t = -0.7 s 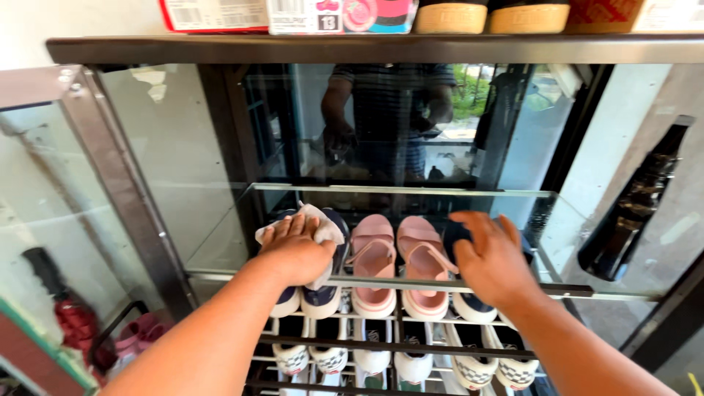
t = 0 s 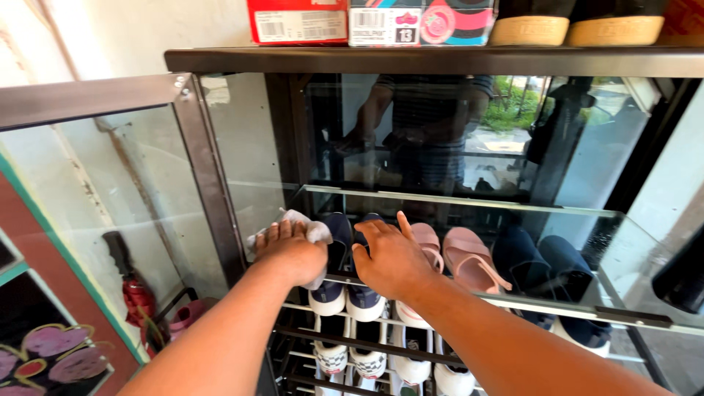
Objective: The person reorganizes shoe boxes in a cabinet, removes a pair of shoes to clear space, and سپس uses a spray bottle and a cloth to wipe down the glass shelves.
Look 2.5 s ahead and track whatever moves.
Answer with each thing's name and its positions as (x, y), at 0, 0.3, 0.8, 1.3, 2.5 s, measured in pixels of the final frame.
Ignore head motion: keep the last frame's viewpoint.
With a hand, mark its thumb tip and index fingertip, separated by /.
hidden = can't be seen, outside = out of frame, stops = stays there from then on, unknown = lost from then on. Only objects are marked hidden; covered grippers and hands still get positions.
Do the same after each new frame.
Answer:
crumpled white cloth: (295, 231) (304, 222) (324, 193) (374, 193) (507, 248)
left hand: (320, 240)/(297, 220) (326, 228)/(305, 210) (343, 199)/(326, 187) (395, 203)/(381, 190) (526, 268)/(515, 240)
right hand: (360, 248)/(360, 226) (350, 238)/(351, 218) (379, 222)/(382, 205) (459, 228)/(462, 213) (603, 258)/(599, 237)

